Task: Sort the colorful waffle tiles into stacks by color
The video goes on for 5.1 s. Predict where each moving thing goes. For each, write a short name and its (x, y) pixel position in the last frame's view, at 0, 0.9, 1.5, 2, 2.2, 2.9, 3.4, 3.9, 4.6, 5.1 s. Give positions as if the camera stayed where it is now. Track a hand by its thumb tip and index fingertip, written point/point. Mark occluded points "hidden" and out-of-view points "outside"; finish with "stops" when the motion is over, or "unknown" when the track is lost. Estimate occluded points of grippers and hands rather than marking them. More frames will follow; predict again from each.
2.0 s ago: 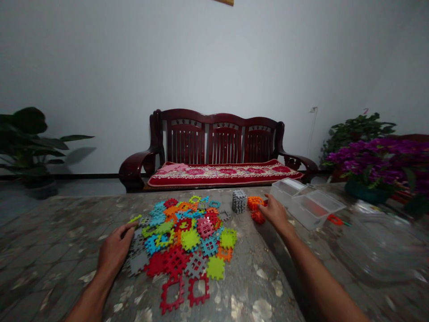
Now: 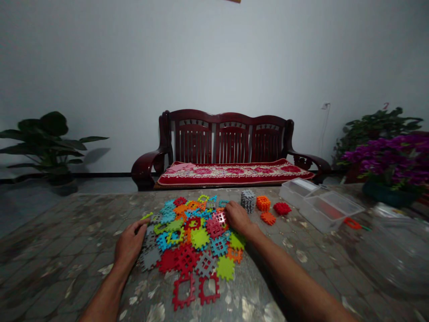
orange waffle tile: hidden (227, 211) (233, 218) (234, 219) (235, 217) (267, 212) stops
red waffle tile: (214, 226) (214, 226) (214, 226) (214, 226) (214, 226) (214, 226) (214, 226) (214, 226) (217, 225) (249, 223)
right hand: (227, 212)/(225, 214) (228, 215)/(229, 206) (237, 225)/(235, 216) (235, 224)/(237, 217) (237, 223)/(239, 211) (267, 215)/(271, 211) (265, 218)/(269, 210) (261, 216)/(260, 214) (224, 227)/(224, 227) (253, 219)/(251, 216)

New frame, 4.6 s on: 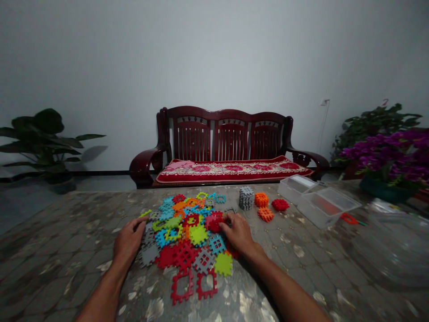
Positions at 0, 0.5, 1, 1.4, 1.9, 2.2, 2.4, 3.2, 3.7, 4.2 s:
red waffle tile: (215, 222) (247, 219) (246, 219) (246, 219) (281, 201) (280, 201) (279, 202) stops
right hand: (222, 224)/(222, 224) (251, 216)/(249, 213) (247, 224)/(249, 217) (248, 224)/(250, 218) (281, 202)/(285, 196) (281, 202)/(285, 197) (277, 202)/(285, 196) (274, 205)/(278, 198) (285, 212)/(268, 195) (281, 209)/(267, 194)

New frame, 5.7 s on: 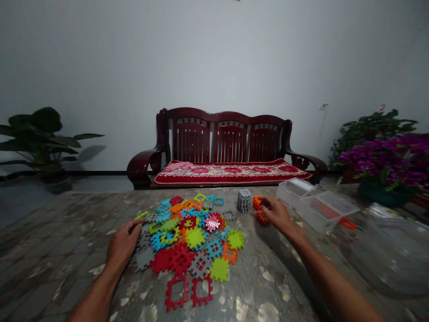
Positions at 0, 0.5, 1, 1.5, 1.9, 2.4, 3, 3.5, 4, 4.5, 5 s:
red waffle tile: (213, 222) (211, 222) (244, 222) (245, 224) (243, 223) (243, 222) (277, 202) stops
red waffle tile: hidden hidden (215, 220) (215, 220) (215, 220) (215, 220) (215, 220) (215, 220) (215, 220) (219, 217) (244, 229)
right hand: (263, 207)/(256, 200) (210, 232)/(205, 216) (245, 231)/(240, 213) (248, 232)/(248, 217) (243, 229)/(244, 214) (244, 228)/(245, 217) (279, 206)/(284, 196) (281, 204)/(284, 195) (221, 227)/(217, 212) (222, 215)/(217, 213) (255, 238)/(244, 225)

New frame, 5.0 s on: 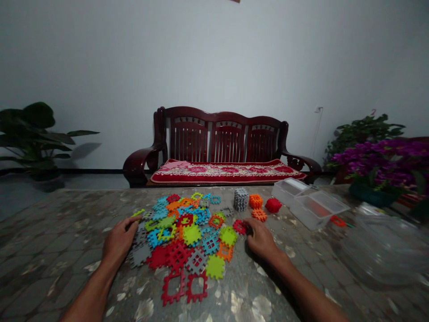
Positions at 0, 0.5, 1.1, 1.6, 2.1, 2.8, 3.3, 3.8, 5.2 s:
red waffle tile: (240, 227) (242, 221) (273, 202) stops
left hand: (136, 220)/(141, 218) (136, 220)/(141, 218) (136, 219)/(140, 219) (135, 219)/(139, 219) (135, 221)/(139, 219) (134, 221)/(140, 218) (135, 222)/(143, 220) (144, 230)/(147, 223) (144, 226)/(148, 223)
right hand: (251, 236)/(240, 223) (246, 227)/(245, 213) (276, 203)/(281, 195) (268, 206)/(283, 195) (267, 208)/(281, 197) (280, 220)/(278, 215) (271, 221)/(264, 222) (273, 219)/(266, 222) unknown

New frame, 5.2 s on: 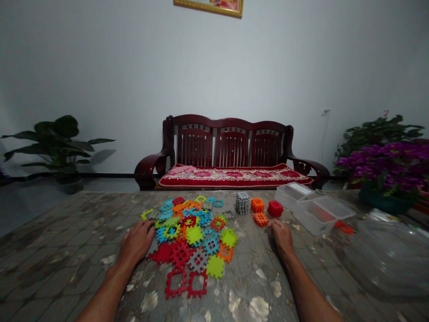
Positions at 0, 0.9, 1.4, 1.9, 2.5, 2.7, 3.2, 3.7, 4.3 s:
red open-frame tile: (189, 222) (189, 222) (189, 222) (187, 220) (217, 212) (228, 212) (242, 230) (243, 228) (274, 202)

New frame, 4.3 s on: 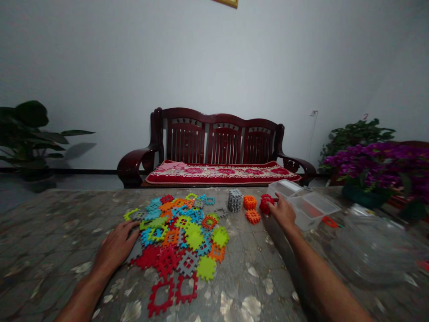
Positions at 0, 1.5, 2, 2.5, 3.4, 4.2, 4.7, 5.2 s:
lime green solid tile: (220, 236) (220, 236) (220, 240) (219, 241) (224, 236) (227, 236) stops
red open-frame tile: (186, 287) (186, 287) (186, 287) (186, 287) (186, 287) (186, 287) (187, 284) (219, 228)
right hand: (268, 202)/(274, 193) (274, 211)/(280, 206) (218, 244)/(213, 240) (216, 247)/(210, 239) (221, 235)/(219, 235) (217, 246)/(213, 245) (189, 302)/(195, 291) (225, 238)/(224, 241)

